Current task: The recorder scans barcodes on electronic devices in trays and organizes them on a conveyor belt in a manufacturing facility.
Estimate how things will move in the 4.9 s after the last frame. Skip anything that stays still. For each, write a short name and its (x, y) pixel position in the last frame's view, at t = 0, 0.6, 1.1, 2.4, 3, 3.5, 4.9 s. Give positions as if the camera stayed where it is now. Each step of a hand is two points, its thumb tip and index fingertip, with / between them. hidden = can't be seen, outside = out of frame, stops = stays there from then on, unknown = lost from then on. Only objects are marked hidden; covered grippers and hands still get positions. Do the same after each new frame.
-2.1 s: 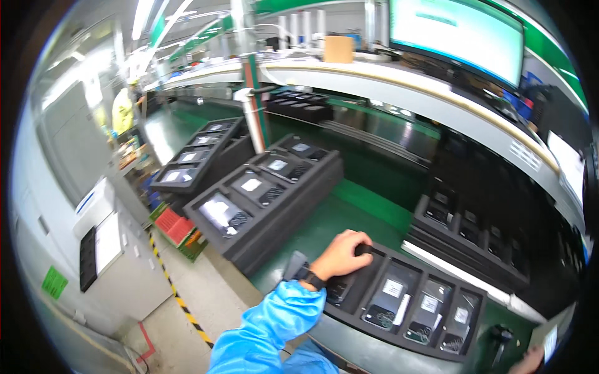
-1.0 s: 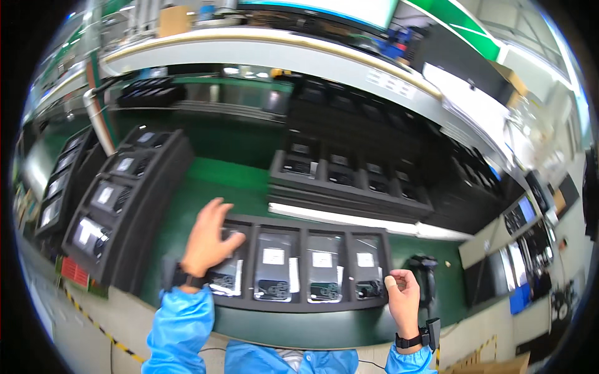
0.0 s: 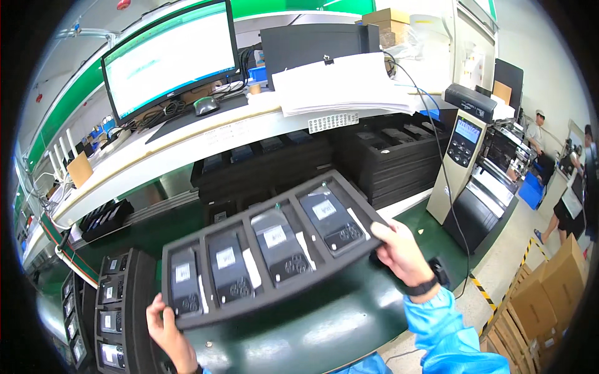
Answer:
black foam tray of phones: (267, 251) (277, 213) (275, 208) (269, 205) stops
black foam tray of phones: (112, 309) (112, 309) (112, 309) (117, 306) (120, 315) (121, 316) (283, 307)
left hand: (169, 310)/(166, 304) (192, 242)/(188, 239) (200, 243)/(198, 239) (106, 365)/(103, 364) outside (153, 369)/(153, 360) (198, 346)/(204, 350)
right hand: (372, 227)/(364, 223) (354, 194)/(363, 191) (356, 188)/(361, 192) (327, 262)/(324, 274) (318, 278)/(317, 285) (316, 275)/(318, 286) (384, 291)/(389, 288)

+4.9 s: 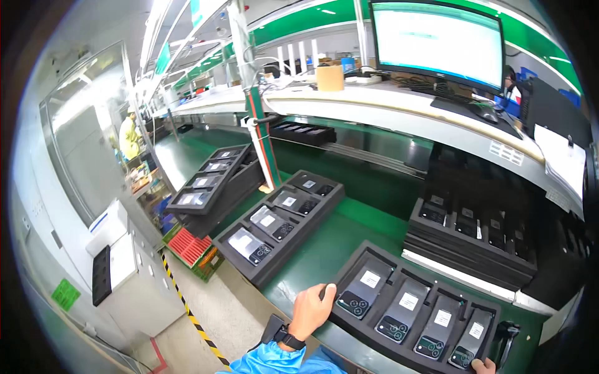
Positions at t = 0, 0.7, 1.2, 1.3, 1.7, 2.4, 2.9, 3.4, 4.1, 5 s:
black foam tray of phones: (418, 310) (393, 296) stops
black barcode scanner: (505, 340) (505, 340) (506, 334) (507, 334) (481, 327) (505, 328) (504, 325) stops
dark phone in plastic wrap: (472, 338) (472, 338) (472, 338) (472, 338) (446, 324) (449, 328) (449, 325) stops
left hand: (332, 286)/(328, 291) (302, 254)/(301, 253) (465, 282)/(468, 275) (469, 292)/(473, 283) (461, 300)/(469, 287) (463, 311)/(472, 293) (471, 301)/(472, 284) (471, 297)/(472, 281) (472, 297)/(479, 270) (472, 296)/(479, 270)
right hand: (479, 358)/(479, 359) (470, 338)/(470, 329) (499, 341)/(517, 330) (500, 341)/(520, 329) (468, 332)/(496, 309) (500, 336)/(518, 319) (498, 333)/(516, 317) (499, 333)/(517, 316) (500, 338)/(517, 319) (500, 334)/(519, 314)

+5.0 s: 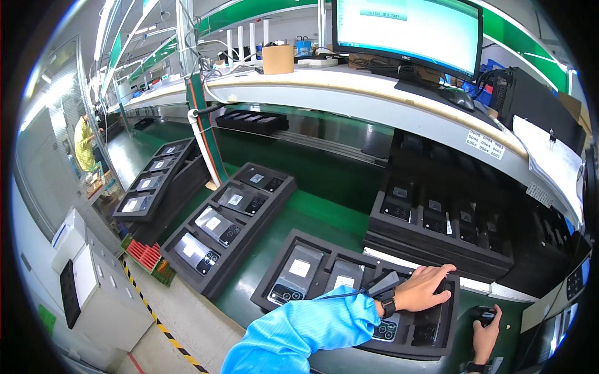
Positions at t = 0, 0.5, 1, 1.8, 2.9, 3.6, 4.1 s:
dark phone in plastic wrap: (387, 327) (387, 327) (387, 327) (387, 327) (387, 327) (381, 313) (381, 312)
left hand: (445, 294)/(451, 266) (447, 293)/(453, 268) (448, 294)/(452, 271) (435, 303)/(441, 286) (403, 290)/(406, 280) (409, 278)/(400, 272) (404, 279)/(401, 273)

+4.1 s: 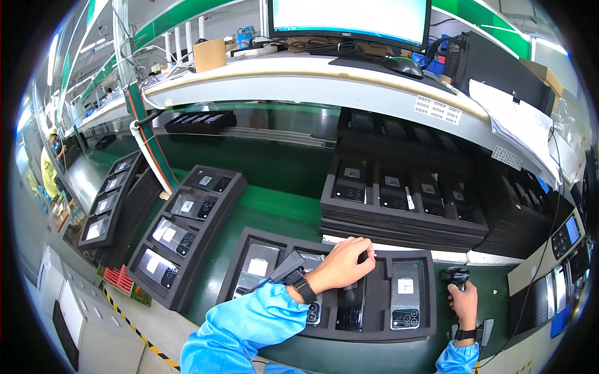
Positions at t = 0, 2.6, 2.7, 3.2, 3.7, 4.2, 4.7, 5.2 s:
black barcode scanner: (457, 280) (458, 291) (458, 291) (458, 291) (461, 279) (333, 299) (462, 291) (474, 282)
white barcode label: hidden (540, 291) (514, 275) (376, 310) stops
left hand: (371, 261)/(367, 257) (374, 257)/(377, 246) (371, 260)/(374, 248) (370, 265)/(365, 257) (360, 262)/(361, 245) (326, 248)/(320, 241) (335, 262)/(324, 241) (331, 262)/(328, 238)
right hand: (451, 287)/(453, 287) (530, 290)/(528, 288) (507, 288)/(503, 286) (389, 311)/(396, 315) (461, 292)/(467, 288) (327, 306)/(323, 306) (455, 299)/(455, 296) (466, 290)/(468, 288)

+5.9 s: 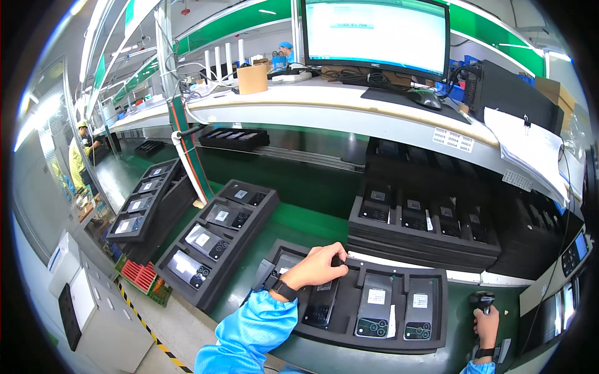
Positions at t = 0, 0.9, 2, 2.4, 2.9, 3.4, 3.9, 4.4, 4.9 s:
black barcode scanner: (483, 305) (483, 305) (480, 312) (480, 312) (480, 312) (480, 312) (480, 306) (322, 291) (318, 307)
white barcode label: hidden hidden hidden hidden (486, 280) (345, 311) stops
left hand: (346, 268)/(341, 259) (344, 269)/(338, 260) (343, 267)/(339, 261) (346, 267)/(341, 259) (343, 264)/(346, 254) (350, 271)/(351, 248) (346, 264)/(343, 247) (304, 236)/(302, 237) (303, 246)/(299, 243)
right hand: (478, 312)/(479, 313) (479, 312)/(480, 312) (543, 291)/(546, 289) (573, 283)/(570, 285) (475, 294)/(468, 295) (361, 316)/(370, 323) (479, 316)/(493, 302) (314, 291)/(339, 261) (306, 316)/(321, 280)

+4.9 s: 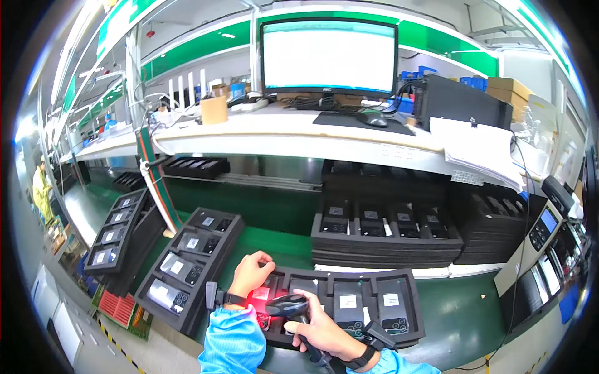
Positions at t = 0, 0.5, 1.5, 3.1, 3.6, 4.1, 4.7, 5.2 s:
black barcode scanner: (295, 316) (436, 295) (458, 295) (459, 302) stops
dark phone in plastic wrap: (261, 304) (260, 304) (249, 298) (258, 305) (258, 305) (257, 303) (253, 301) (261, 304)
white barcode label: hidden hidden hidden hidden hidden (507, 286) (263, 304) (274, 314)
left hand: (272, 265)/(268, 263) (279, 281)/(272, 267) (262, 267)/(263, 271) (275, 263)/(271, 268) (279, 264)/(270, 270) (273, 266)/(270, 268) (270, 264)/(267, 258) (271, 279)/(260, 252)
right hand: (285, 327)/(294, 293) (429, 305)/(442, 274) (456, 301)/(466, 282) unknown

